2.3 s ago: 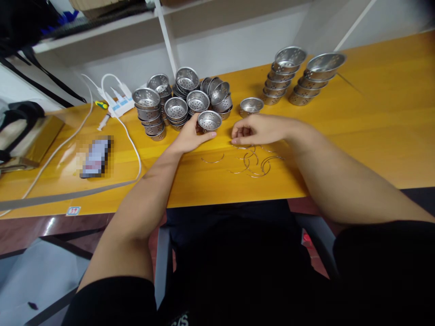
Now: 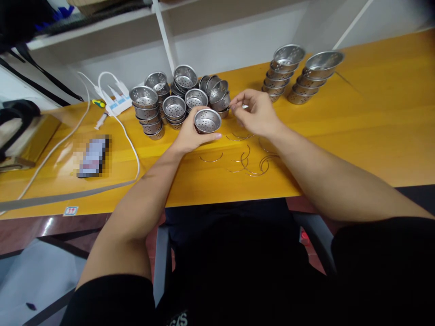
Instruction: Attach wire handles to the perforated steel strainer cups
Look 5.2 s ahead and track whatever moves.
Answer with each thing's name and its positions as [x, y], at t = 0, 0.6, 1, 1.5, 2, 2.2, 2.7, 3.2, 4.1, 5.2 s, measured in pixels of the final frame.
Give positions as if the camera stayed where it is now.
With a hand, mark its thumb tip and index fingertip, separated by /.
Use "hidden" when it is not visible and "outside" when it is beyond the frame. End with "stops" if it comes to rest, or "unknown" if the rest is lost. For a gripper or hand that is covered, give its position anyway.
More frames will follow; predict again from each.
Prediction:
perforated steel strainer cup: [207, 121] [207, 123] [208, 123] [215, 128] [216, 128] [214, 126] [213, 126] [214, 126] [210, 121] [197, 97]
curved wire handle: [239, 114] [237, 114] [233, 122] [221, 122] [217, 132] [216, 128] [216, 128] [216, 128] [211, 126] hidden
left hand: [220, 140]/[210, 111] [220, 139]/[211, 113] [220, 139]/[209, 114] [227, 143]/[215, 117] [231, 142]/[216, 117] [229, 135]/[216, 120] [227, 140]/[216, 117] [227, 140]/[216, 117] [221, 136]/[211, 109] [221, 136]/[217, 131]
right hand: [219, 104]/[221, 106] [221, 100]/[222, 98] [217, 107]/[226, 108] [212, 121]/[224, 120] [212, 122]/[219, 119] [212, 121]/[219, 122] [216, 133]/[224, 124] [217, 136]/[225, 126] [214, 137]/[216, 128] [201, 112]/[196, 99]

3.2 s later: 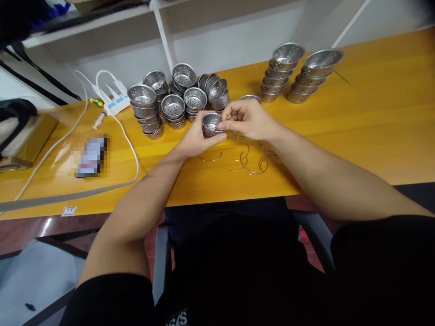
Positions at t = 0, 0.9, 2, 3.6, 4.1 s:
perforated steel strainer cup: [213, 125] [209, 120] [196, 96] stops
perforated steel strainer cup: [288, 54] [288, 54] [288, 54] hidden [212, 124]
left hand: [226, 139]/[215, 116] [220, 135]/[210, 108] [220, 135]/[216, 130] [223, 142]/[218, 118] [224, 140]/[215, 115]
right hand: [216, 134]/[224, 125] [213, 136]/[215, 127] [201, 111]/[195, 98] unknown

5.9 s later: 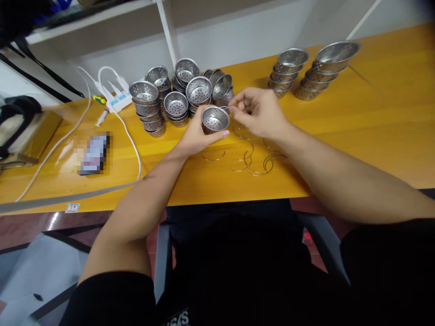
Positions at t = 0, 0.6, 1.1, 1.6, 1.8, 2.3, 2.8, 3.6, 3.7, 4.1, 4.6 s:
perforated steel strainer cup: [215, 120] [217, 121] [217, 121] [214, 124] [215, 122] [216, 122] [215, 119] [205, 104] [193, 94] [181, 88] [179, 81]
curved wire handle: [226, 110] [225, 116] [224, 116] [221, 122] [220, 123] [218, 126] [217, 121] hidden hidden hidden hidden
left hand: [225, 136]/[217, 107] [229, 138]/[217, 107] [229, 138]/[217, 108] [229, 131]/[220, 118] [229, 133]/[220, 115] [229, 136]/[219, 116] [228, 132]/[216, 106] [217, 122]/[202, 88] [208, 112]/[187, 75] [193, 99]/[168, 70] [186, 99]/[183, 89]
right hand: [219, 112]/[229, 111] [216, 118]/[226, 116] [217, 115]/[224, 116] [216, 116]/[223, 118] [222, 126]/[228, 118] [213, 132]/[226, 122] [219, 123]/[226, 119] [225, 109]/[228, 96] [225, 106]/[229, 96] [225, 108]/[223, 101] [224, 109]/[219, 102]

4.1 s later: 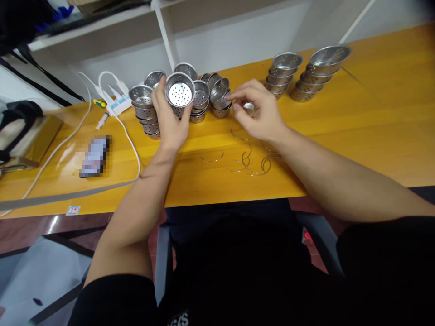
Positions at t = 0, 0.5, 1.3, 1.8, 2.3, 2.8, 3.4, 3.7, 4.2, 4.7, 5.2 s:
perforated steel strainer cup: [179, 91] [177, 84] [195, 86] stops
perforated steel strainer cup: [249, 107] [249, 107] [249, 107] [249, 107] [248, 104] [220, 123] [211, 123] stops
curved wire handle: [213, 160] [213, 160] [213, 160] [213, 160] [213, 160] [213, 160] [212, 161] [237, 148] [237, 145] [237, 140] [239, 138]
left hand: [192, 102]/[167, 74] [184, 102]/[182, 92] [200, 101]/[197, 89] [206, 107]/[195, 77] [223, 138]/[220, 140] [229, 138]/[223, 107] [220, 134]/[211, 106] [221, 136]/[213, 109] [220, 138]/[211, 108] [216, 140]/[212, 112] [216, 140]/[213, 114]
right hand: [222, 110]/[221, 104] [222, 111]/[217, 105] [221, 111]/[217, 113] [230, 102]/[227, 95] [246, 114]/[249, 111] [226, 133]/[233, 130] [218, 162]/[219, 164] [248, 153]/[248, 155] [246, 152]/[246, 154] [244, 142]/[243, 140] [244, 144]/[244, 140]

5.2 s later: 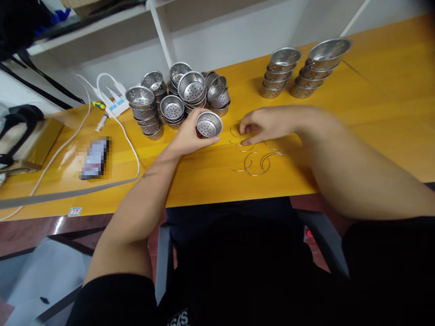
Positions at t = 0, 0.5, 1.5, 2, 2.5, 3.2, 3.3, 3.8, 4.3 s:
perforated steel strainer cup: [209, 125] [209, 126] [216, 135] [220, 137] [216, 130] [213, 120] [213, 121] [217, 124] [212, 124]
curved wire handle: [237, 137] [235, 138] [235, 116] [227, 113] [229, 115] [239, 118] [224, 109] [222, 119] [215, 126]
left hand: [215, 140]/[211, 113] [217, 140]/[211, 114] [226, 157]/[225, 122] [227, 162]/[233, 129] [228, 151]/[222, 118] [222, 136]/[212, 104] [223, 137]/[212, 105] [228, 141]/[216, 109] [225, 138]/[216, 112]
right hand: [243, 142]/[243, 138] [243, 147]/[247, 146] [220, 107]/[217, 102] [209, 116]/[206, 101] [220, 102]/[219, 106] [221, 109]/[229, 106] [216, 115]/[226, 110] [212, 119]/[220, 116] [218, 134]/[224, 121]

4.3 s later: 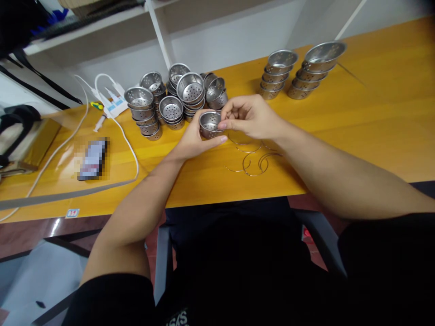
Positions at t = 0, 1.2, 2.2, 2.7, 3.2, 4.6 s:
perforated steel strainer cup: [211, 125] [210, 121] [155, 78] [160, 88] [160, 88] [161, 94]
left hand: [224, 138]/[215, 113] [219, 136]/[211, 107] [173, 93]/[165, 94] [174, 98]/[168, 94] [173, 99]/[170, 96] [176, 100]/[172, 103]
right hand: [217, 135]/[223, 122] [216, 140]/[209, 132] [217, 121]/[216, 107] [218, 120]/[217, 110] [217, 121]/[218, 111] [216, 122]/[218, 116]

